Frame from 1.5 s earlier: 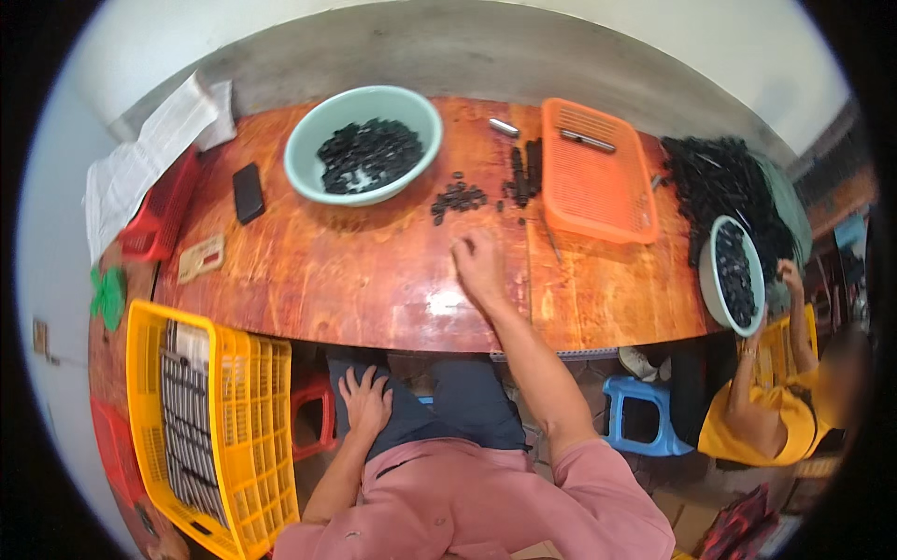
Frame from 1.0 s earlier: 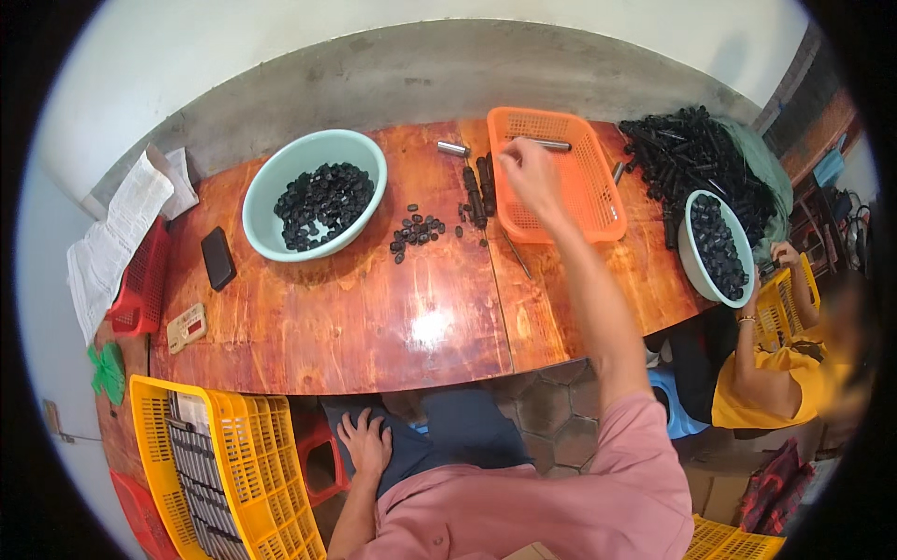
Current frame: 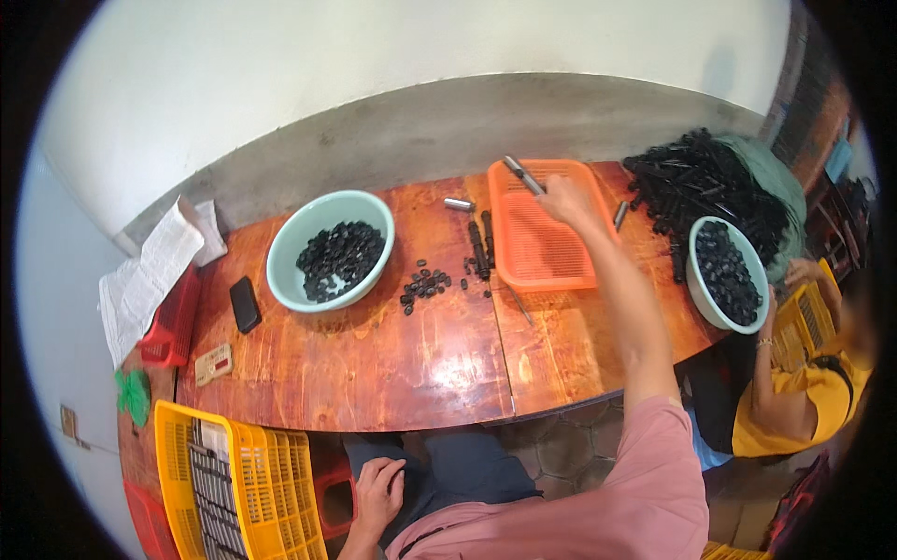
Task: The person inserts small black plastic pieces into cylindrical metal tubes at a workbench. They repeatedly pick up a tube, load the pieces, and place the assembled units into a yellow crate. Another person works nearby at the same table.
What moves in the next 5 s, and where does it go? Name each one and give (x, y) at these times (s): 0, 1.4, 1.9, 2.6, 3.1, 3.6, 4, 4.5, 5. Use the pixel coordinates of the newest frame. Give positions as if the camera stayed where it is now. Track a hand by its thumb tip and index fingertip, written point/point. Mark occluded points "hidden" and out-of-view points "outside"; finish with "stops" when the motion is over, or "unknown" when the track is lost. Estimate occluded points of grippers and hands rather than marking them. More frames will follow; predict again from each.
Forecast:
gray metal tube: (526, 178) (405, 366) (404, 366) (409, 367) stops
small black oval plastic piece: hidden hidden hidden (475, 328) (474, 332) (468, 335) (449, 338) (412, 354) (410, 357)
left hand: (400, 473)/(402, 463) (402, 359)/(408, 346) (400, 362)/(406, 347) (399, 362)/(411, 344) (401, 364)/(409, 344) (400, 366)/(408, 350) (402, 367)/(411, 349) stops
right hand: (543, 196)/(547, 196) (445, 296)/(443, 279) (453, 310)/(451, 305) (476, 332)/(475, 318) (479, 338)/(477, 321) (472, 340)/(474, 327) (457, 345)/(455, 334) (420, 360)/(416, 347) (418, 361)/(412, 349)

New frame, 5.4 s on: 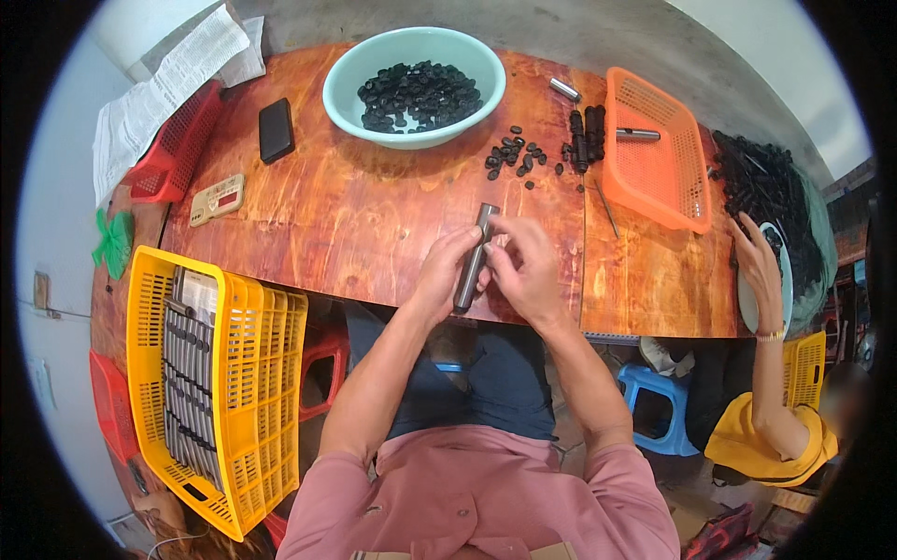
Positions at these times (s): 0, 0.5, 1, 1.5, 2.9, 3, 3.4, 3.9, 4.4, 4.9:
gray metal tube: (474, 259) (487, 297) (505, 273) (503, 249) hidden hidden hidden hidden hidden hidden
left hand: (474, 228)/(491, 237) (500, 265)/(510, 283) (502, 280)/(509, 280) (497, 265)/(497, 241) (500, 249)/(500, 245) (506, 248)/(503, 245) (508, 252)/(504, 248) (510, 249)/(508, 244) (514, 255)/(510, 251) (512, 248)/(507, 242)
right hand: (492, 246)/(495, 219) (510, 251)/(513, 242) (522, 257)/(522, 238) (523, 241)/(516, 227) (503, 189)/(506, 187) (516, 187)/(517, 188) (524, 187)/(533, 192) stops

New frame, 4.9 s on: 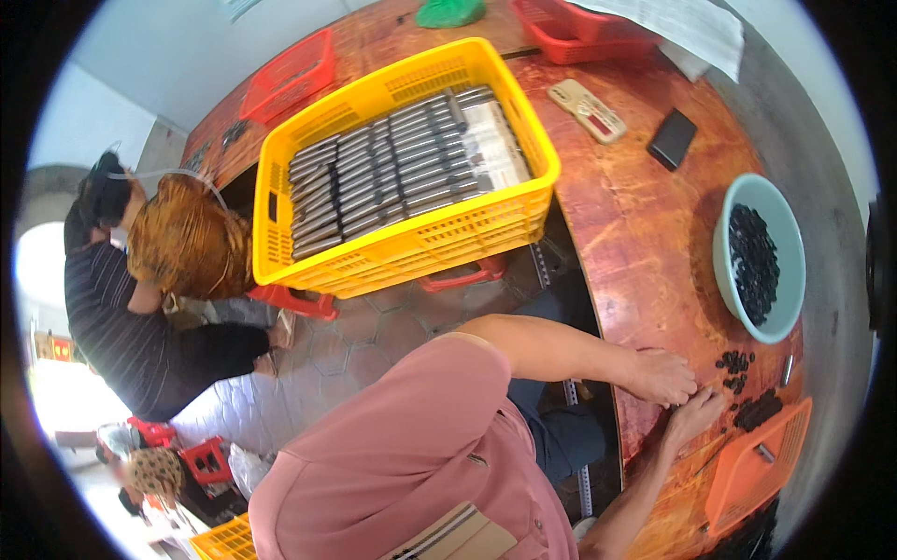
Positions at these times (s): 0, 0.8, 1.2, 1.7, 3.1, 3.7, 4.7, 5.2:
gray metal tube: hidden (664, 353) (659, 362) (659, 364) (658, 367) (658, 365) (653, 392) (638, 414)
left hand: (667, 403)/(670, 397) (681, 343)/(678, 358) (672, 345)/(675, 359) (675, 348)/(676, 361) (673, 349)/(675, 361) (672, 346)/(676, 359) (671, 389)/(671, 393) (660, 410)/(641, 426)
right hand: (710, 387)/(709, 393) (694, 394)/(694, 392) (674, 388)/(679, 387) (694, 396)/(696, 394) (675, 398)/(685, 398) (676, 398)/(686, 397) (667, 400)/(678, 391) (667, 418)/(679, 401)

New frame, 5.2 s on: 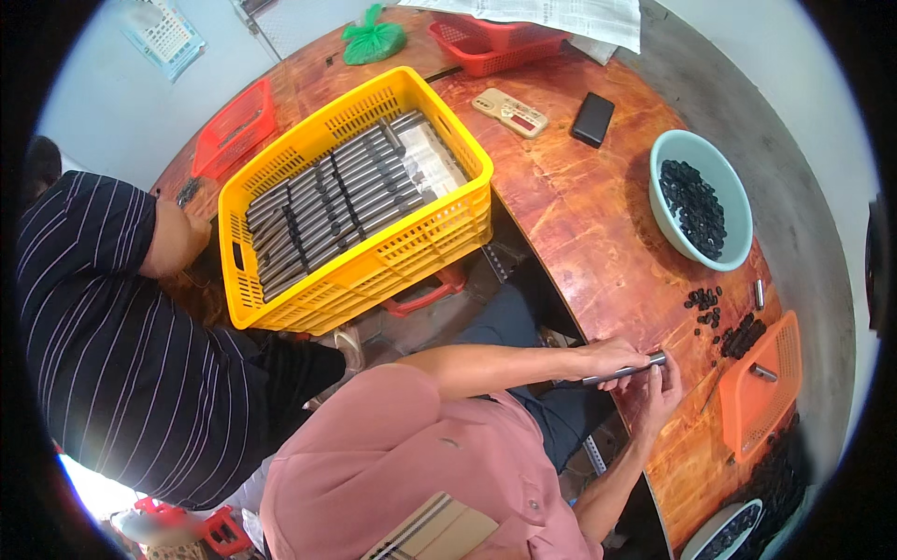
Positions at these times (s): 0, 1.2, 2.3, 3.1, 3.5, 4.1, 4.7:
gray metal tube: (625, 370) (670, 349) (658, 349) (654, 345) (656, 348) (653, 340) (666, 340)
left hand: (644, 359)/(631, 379) (658, 353)/(667, 338) (653, 357)/(663, 346) (652, 353)/(664, 340) (649, 355)/(662, 345) (654, 354)/(664, 340) (658, 347)/(667, 331)
right hand: (654, 364)/(661, 347) (685, 357)/(686, 345) (691, 331)/(695, 332) (687, 327)/(694, 331) (691, 332)/(696, 337) (684, 325)/(696, 331) (705, 339)/(696, 343)

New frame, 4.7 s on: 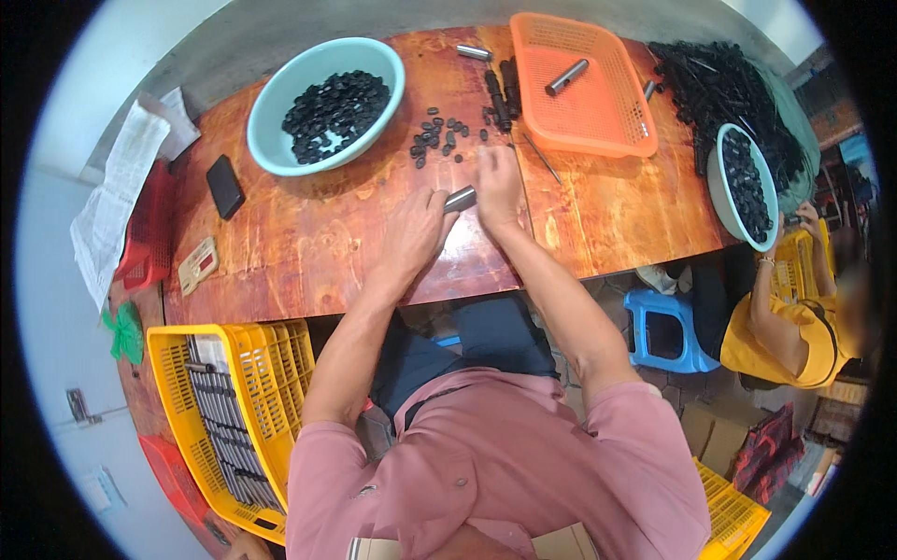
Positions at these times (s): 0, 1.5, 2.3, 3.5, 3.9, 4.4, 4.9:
gray metal tube: (454, 203) (423, 230) (424, 228) (417, 160) (405, 167) (422, 218) (422, 221)
left hand: (457, 216)/(445, 198) (415, 194)/(437, 211) (418, 195)/(436, 208) (422, 163)/(424, 176) (419, 166)/(417, 164) (415, 192)/(430, 189) (413, 200)/(428, 197)
right hand: (480, 151)/(483, 160) (478, 153)/(480, 165) (475, 153)/(479, 167) (470, 156)/(478, 168) (466, 165)/(467, 158) (442, 145)/(441, 129) (480, 190)/(480, 184)

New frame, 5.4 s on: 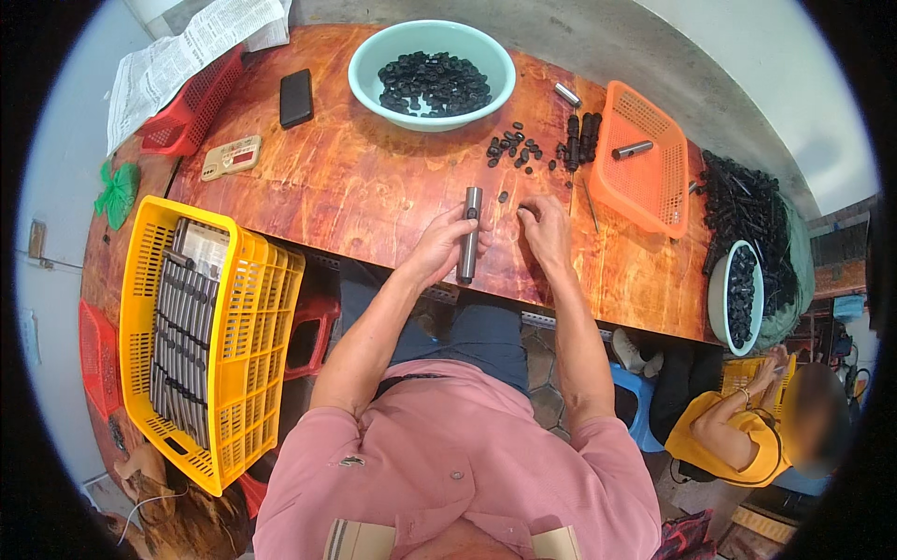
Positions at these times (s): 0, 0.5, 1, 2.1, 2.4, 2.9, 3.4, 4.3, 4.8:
gray metal tube: (469, 234) (471, 234) (474, 234) (475, 237) (476, 238) (477, 252) (467, 252) (504, 235) (495, 244)
left hand: (473, 221)/(483, 210) (476, 229)/(483, 208) (481, 227)/(484, 205) (475, 219)/(490, 204) (476, 218)/(492, 204) (491, 224)/(500, 238) (481, 228)/(483, 248) (499, 238)/(492, 250) (495, 246)/(495, 260)
right hand: (524, 208)/(527, 203) (543, 199)/(543, 194) (544, 215)/(546, 201) (486, 226)/(490, 211) (488, 225)/(490, 210) (507, 212)/(504, 203) (511, 195)/(503, 195) (513, 213)/(510, 216) (507, 227)/(501, 224)

